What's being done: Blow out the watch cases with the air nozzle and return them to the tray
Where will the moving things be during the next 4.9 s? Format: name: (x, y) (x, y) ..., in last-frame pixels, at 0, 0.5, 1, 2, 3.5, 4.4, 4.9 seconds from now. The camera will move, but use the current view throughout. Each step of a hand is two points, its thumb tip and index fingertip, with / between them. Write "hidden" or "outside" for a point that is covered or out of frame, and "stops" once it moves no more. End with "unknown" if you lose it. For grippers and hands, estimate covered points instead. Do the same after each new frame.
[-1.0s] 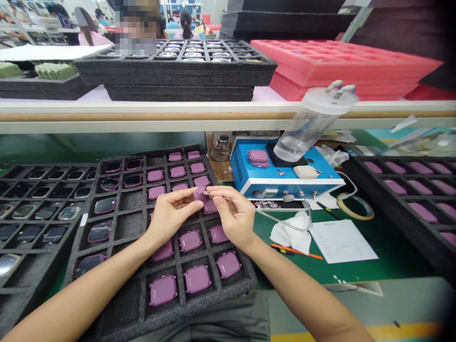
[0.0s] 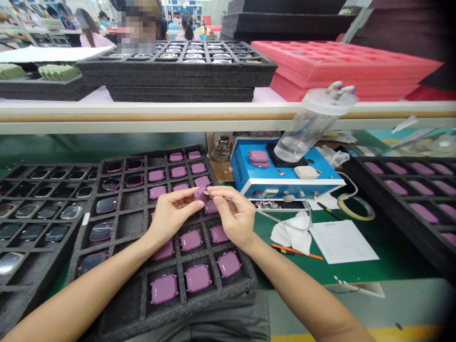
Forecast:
purple watch case: (202, 194) (153, 164) (158, 163) stops
purple watch case: (134, 180) (134, 180) (137, 187) (201, 196) stops
left hand: (209, 204)/(204, 190) (160, 162)/(164, 159) (139, 189)/(145, 181) (208, 204)/(204, 192) (210, 205)/(205, 191) stops

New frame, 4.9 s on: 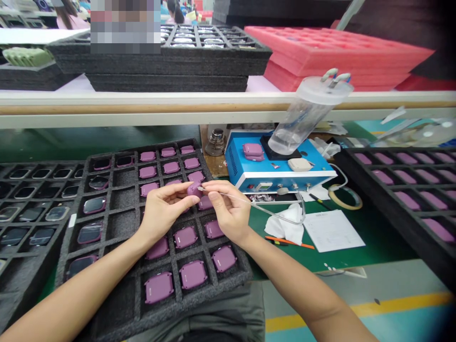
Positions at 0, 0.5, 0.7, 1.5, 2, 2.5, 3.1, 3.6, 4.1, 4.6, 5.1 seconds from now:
air nozzle with clear hose: (204, 189) (204, 189) (204, 189) (204, 189) (203, 190) (208, 192) (203, 200) (203, 195) stops
purple watch case: (195, 190) (195, 190) (194, 190) (194, 190) (194, 191) (187, 188) (120, 307) stops
purple watch case: (125, 161) (125, 161) (125, 161) (125, 161) (125, 161) (125, 161) (125, 161) (141, 165) (191, 196) stops
left hand: (202, 199)/(195, 184) (203, 199)/(196, 184) (203, 199)/(196, 185) (202, 199)/(196, 184) (203, 199)/(196, 184) (182, 197)/(187, 184) (117, 228)/(128, 220) (147, 172)/(150, 162) (199, 204)/(196, 191) stops

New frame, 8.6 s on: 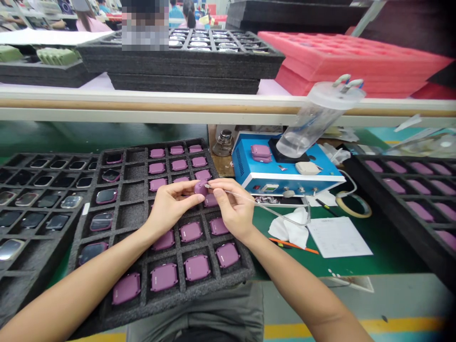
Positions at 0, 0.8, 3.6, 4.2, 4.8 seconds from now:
air nozzle with clear hose: (209, 186) (210, 186) (209, 204) (218, 178) (213, 184)
purple watch case: (202, 188) (202, 187) (126, 271) hidden hidden
purple watch case: (93, 252) (93, 252) (165, 205) (204, 179) (202, 185)
left hand: (208, 198)/(203, 183) (207, 198)/(203, 183) (164, 210)/(168, 195) (210, 184)/(199, 172) (208, 192)/(202, 177)
right hand: (216, 189)/(210, 189) (216, 190)/(210, 188) (218, 202)/(215, 199) (221, 180)/(212, 180) (219, 189)/(213, 187)

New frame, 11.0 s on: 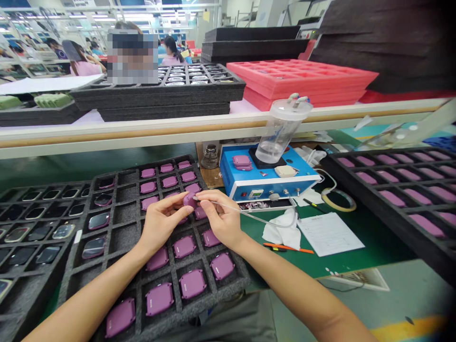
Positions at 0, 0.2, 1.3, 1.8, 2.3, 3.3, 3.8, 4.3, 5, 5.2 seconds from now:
air nozzle with clear hose: (197, 199) (197, 199) (198, 210) (200, 208) (203, 207) (197, 200) stops
purple watch case: (190, 200) (189, 201) (133, 246) (128, 244) stops
purple watch case: (93, 247) (93, 247) hidden (95, 263) (187, 207) (183, 201) stops
left hand: (196, 208)/(190, 194) (196, 208)/(190, 194) (123, 245)/(139, 232) (94, 269)/(109, 257) (193, 210)/(190, 201) (190, 208)/(183, 200) stops
right hand: (203, 203)/(196, 202) (203, 203)/(196, 202) (206, 210)/(203, 208) unknown

